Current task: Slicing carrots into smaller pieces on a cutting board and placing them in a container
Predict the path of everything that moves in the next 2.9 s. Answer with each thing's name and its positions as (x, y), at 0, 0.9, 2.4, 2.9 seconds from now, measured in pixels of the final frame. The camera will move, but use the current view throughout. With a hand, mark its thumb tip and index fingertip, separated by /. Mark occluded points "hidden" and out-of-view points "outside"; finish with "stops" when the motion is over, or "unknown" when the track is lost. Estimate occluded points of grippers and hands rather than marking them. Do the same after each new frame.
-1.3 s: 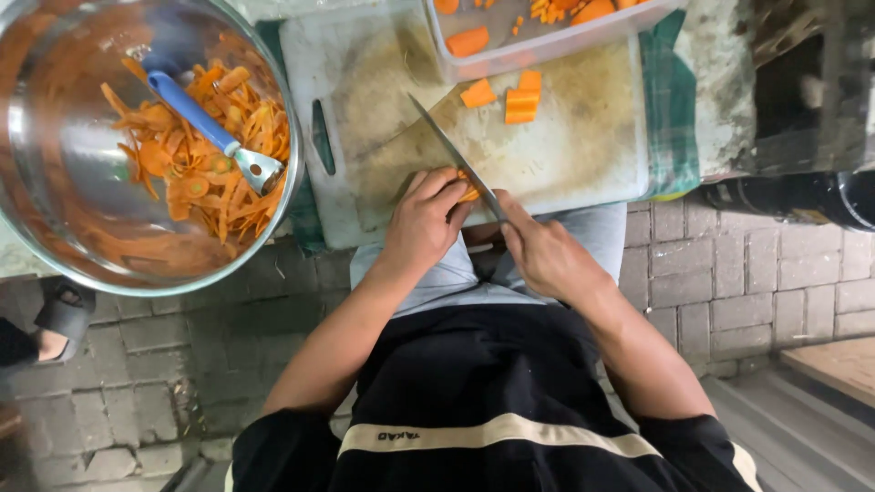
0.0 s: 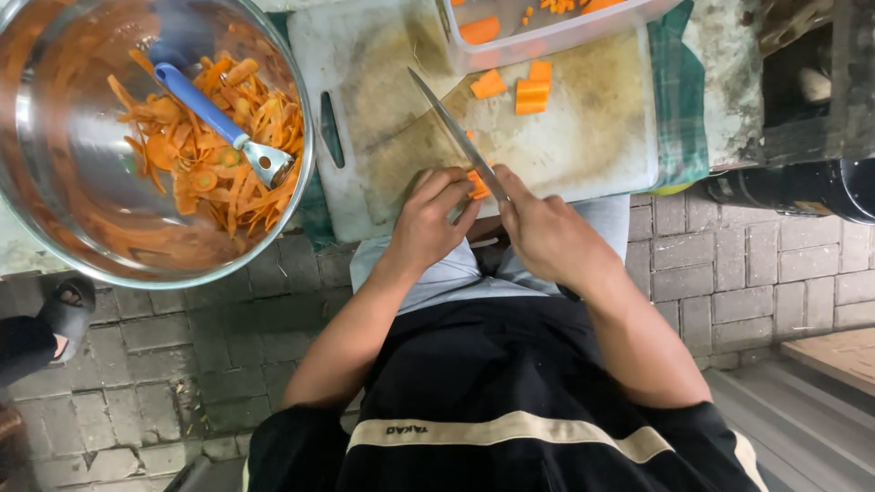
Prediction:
black-handled kitchen knife: (472, 154) (464, 157) (572, 253) (499, 233)
bunch of thin-cut carrot pieces: (477, 184) (477, 156) (486, 177) hidden
left hand: (480, 196)/(475, 190) (476, 193)/(476, 186) (479, 158)/(464, 117) (503, 145)/(476, 105)
right hand: (508, 211)/(493, 175) (492, 212)/(483, 179) (612, 293)/(596, 262) (511, 249)/(503, 220)

